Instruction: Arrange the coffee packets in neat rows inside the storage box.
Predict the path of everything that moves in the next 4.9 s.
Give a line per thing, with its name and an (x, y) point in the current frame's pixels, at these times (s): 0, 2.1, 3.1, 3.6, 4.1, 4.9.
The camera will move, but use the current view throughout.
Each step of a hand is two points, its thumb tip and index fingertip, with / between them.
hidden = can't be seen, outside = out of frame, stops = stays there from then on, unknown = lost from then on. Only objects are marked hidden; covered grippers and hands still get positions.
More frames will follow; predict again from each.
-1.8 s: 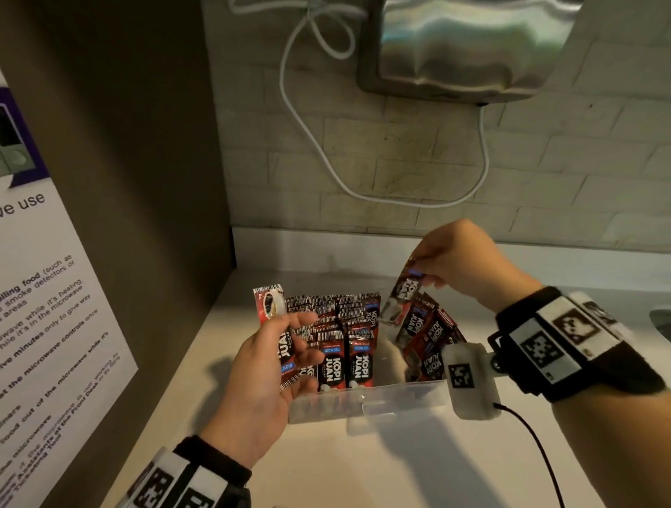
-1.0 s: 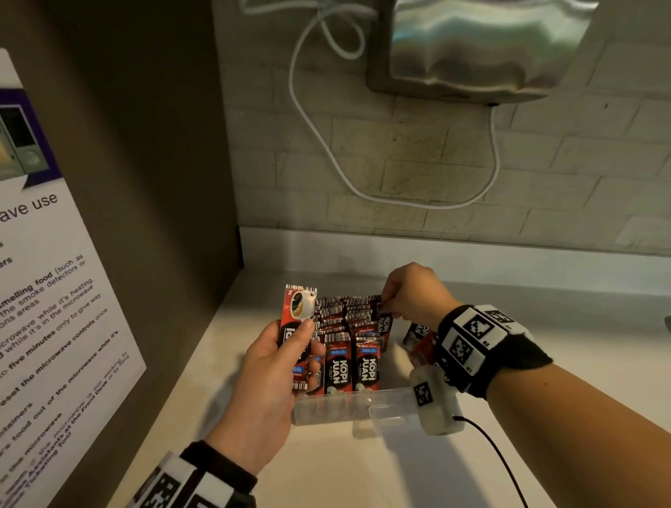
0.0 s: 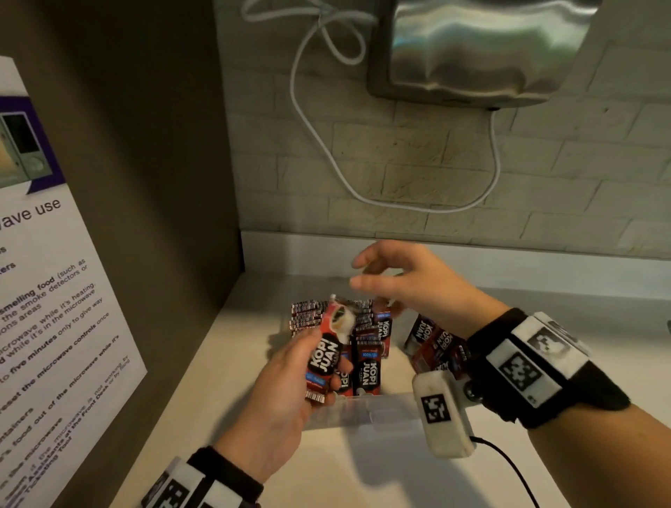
red and black Kopi Juan coffee packet: (327, 352) (383, 334) (383, 326) stops
bunch of dark brown coffee packets: (434, 346) (434, 346) (451, 333) (452, 333) (453, 339) (461, 344)
left hand: (320, 327)/(344, 336) (292, 334)/(328, 342) (489, 389)/(419, 305) (475, 373)/(412, 313) (465, 365)/(402, 322) (481, 384)/(442, 341)
right hand: (347, 283)/(353, 270) (391, 308)/(387, 303) (454, 316)/(451, 290) (424, 318)/(417, 308) (441, 305)/(431, 304) (499, 259)/(499, 251)

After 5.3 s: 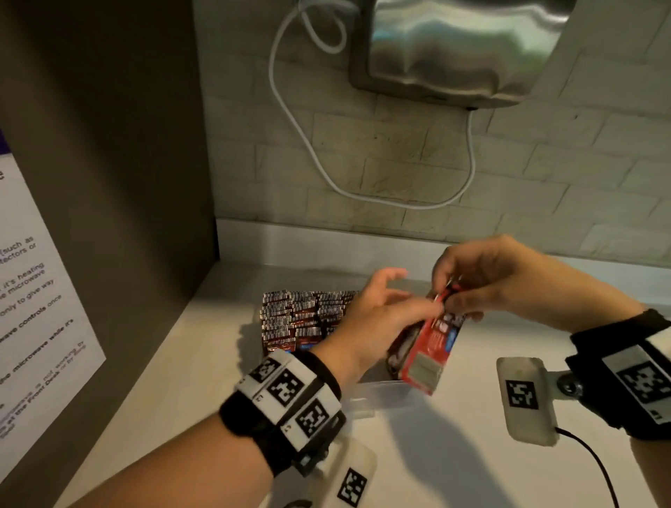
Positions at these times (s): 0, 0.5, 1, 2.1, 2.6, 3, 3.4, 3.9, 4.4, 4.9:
bunch of red Kopi Juan coffee packets: (434, 341) (356, 373) (325, 344) (262, 292) (267, 308) (268, 313) (277, 316) (301, 319) (287, 312) (265, 303)
red and black Kopi Juan coffee packet: hidden hidden (387, 305) (396, 278) (359, 330) (359, 331) (356, 329) hidden hidden hidden
red and black Kopi Juan coffee packet: hidden hidden hidden hidden hidden hidden hidden (332, 322) (373, 273) (359, 337)
left hand: (443, 309)/(418, 273) (386, 345)/(395, 349) (348, 311)/(369, 325) (292, 260)/(285, 278) (292, 283)/(287, 273) (304, 306)/(293, 279) (314, 314)/(304, 282) (337, 311)/(344, 303) (319, 294)/(314, 294) (292, 276)/(288, 280)
right hand: (443, 306)/(437, 295) (377, 320)/(380, 297) (402, 301)/(424, 299) (415, 264)/(415, 261) (369, 305)/(362, 304) (362, 320)/(363, 305) (365, 312)/(370, 297) (331, 291)/(339, 289) (375, 285)/(377, 281) (369, 333)/(361, 335)

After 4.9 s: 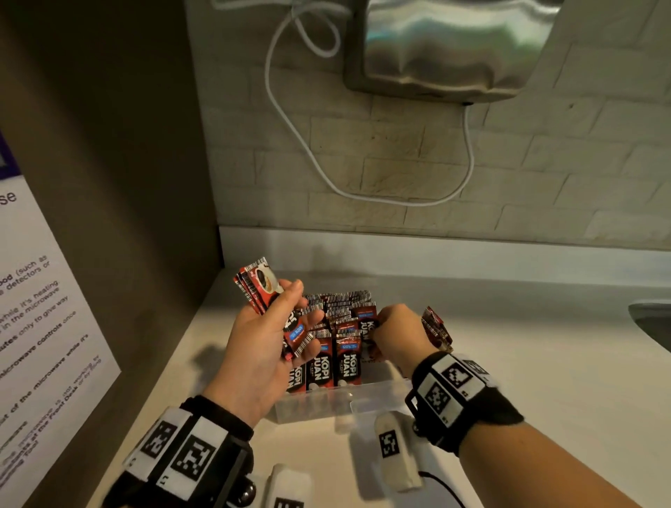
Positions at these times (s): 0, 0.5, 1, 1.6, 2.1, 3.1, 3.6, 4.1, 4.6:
bunch of red Kopi Juan coffee packets: (276, 308) (277, 310) (280, 314) (290, 319) (292, 314) (239, 358) (241, 360) (210, 340) (316, 346)
red and black Kopi Juan coffee packet: hidden hidden hidden (318, 316) (360, 305) (372, 339) (368, 339) (366, 332) hidden
left hand: (301, 280)/(297, 285) (302, 282)/(300, 286) (303, 291)/(301, 290) (327, 311)/(333, 300) (340, 319)/(326, 304) (254, 328)/(259, 341) (255, 331)/(261, 344) (230, 321)/(231, 321) (349, 347)/(346, 329)
right hand: (378, 333)/(371, 335) (369, 338)/(373, 324) (369, 338)/(365, 340) (365, 285)/(372, 272) (398, 298)/(403, 297) (378, 342)/(371, 335) (371, 337)/(372, 327) (369, 331)/(383, 311) (334, 309)/(339, 299)

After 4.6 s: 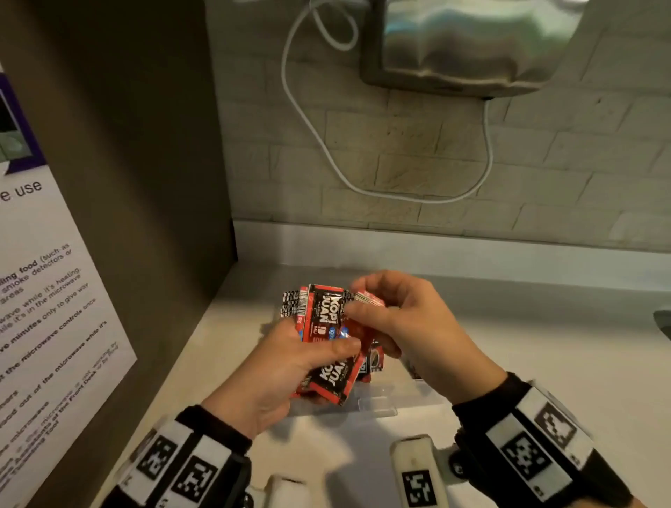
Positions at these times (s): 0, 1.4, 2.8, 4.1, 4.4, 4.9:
bunch of red Kopi Juan coffee packets: (326, 340) (229, 326) (261, 333) (269, 338) (269, 338) (281, 341)
red and black Kopi Juan coffee packet: (356, 335) (381, 346) (386, 356) (376, 359) (381, 362) (379, 354)
left hand: (359, 343)/(357, 325) (234, 293)/(250, 299) (271, 308)/(284, 311) (282, 310)/(293, 315) (283, 310)/(294, 315) (298, 315)/(308, 323)
right hand: (345, 304)/(351, 295) (399, 335)/(387, 341) (382, 332)/(391, 317) (352, 352)/(364, 336) (364, 333)/(367, 335) (386, 336)/(386, 304)

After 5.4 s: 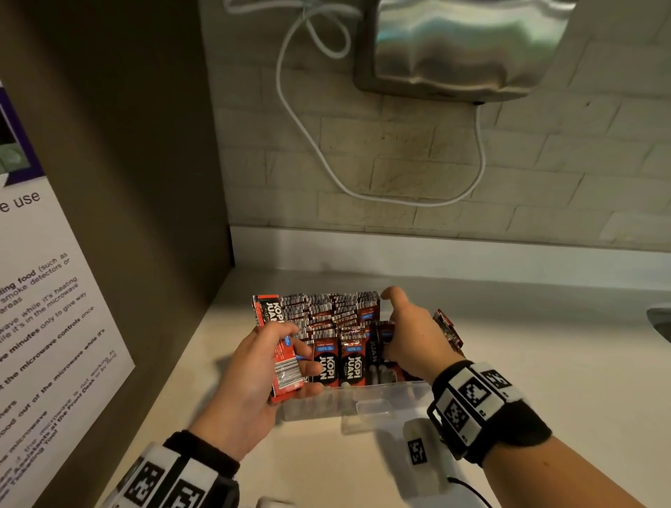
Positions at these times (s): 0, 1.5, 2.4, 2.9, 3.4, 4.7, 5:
bunch of red Kopi Juan coffee packets: (280, 347) (275, 348) (275, 349) (276, 349) (293, 333) (370, 272) (371, 271)
left hand: (296, 320)/(305, 327) (293, 321)/(302, 324) (291, 322)/(300, 327) (294, 323)/(303, 328) (314, 321)/(314, 335) (387, 266)/(386, 268) (391, 265)/(390, 270)
right hand: (393, 341)/(380, 296) (359, 338)/(367, 278) (364, 328)/(352, 289) (372, 325)/(369, 292) (374, 322)/(374, 289) (374, 333)/(375, 281) (376, 336)/(373, 278)

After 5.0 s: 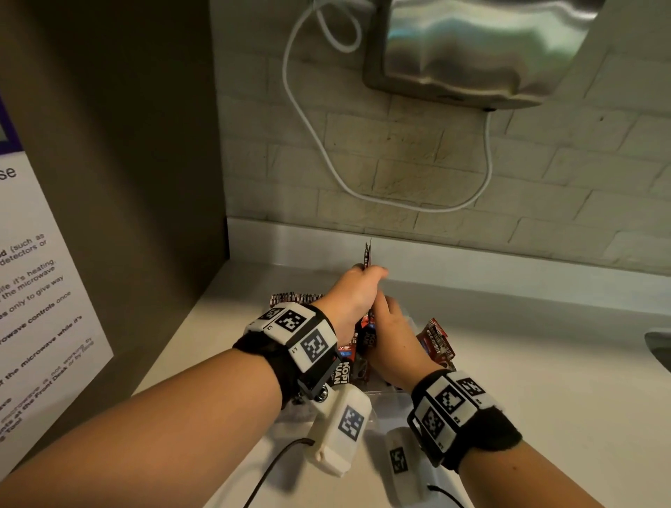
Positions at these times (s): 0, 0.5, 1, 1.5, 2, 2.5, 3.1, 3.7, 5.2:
bunch of red Kopi Juan coffee packets: (366, 274) (367, 271) (367, 267) (359, 261) (311, 265) (328, 332) (330, 350) (334, 364) (337, 361)
left hand: (386, 269)/(385, 275) (388, 271)/(388, 277) (387, 270)/(387, 275) (379, 264)/(381, 270) (332, 251)/(337, 256) (351, 323)/(354, 337) (354, 348)/(352, 353) (358, 360)/(357, 370) (361, 356)/(363, 363)
right hand: (366, 341)/(367, 281) (364, 343)/(368, 283) (365, 342)/(363, 285) (351, 341)/(362, 282) (340, 344)/(361, 281) (350, 353)/(363, 284) (358, 339)/(383, 322) (344, 363)/(354, 331) (347, 355)/(347, 345)

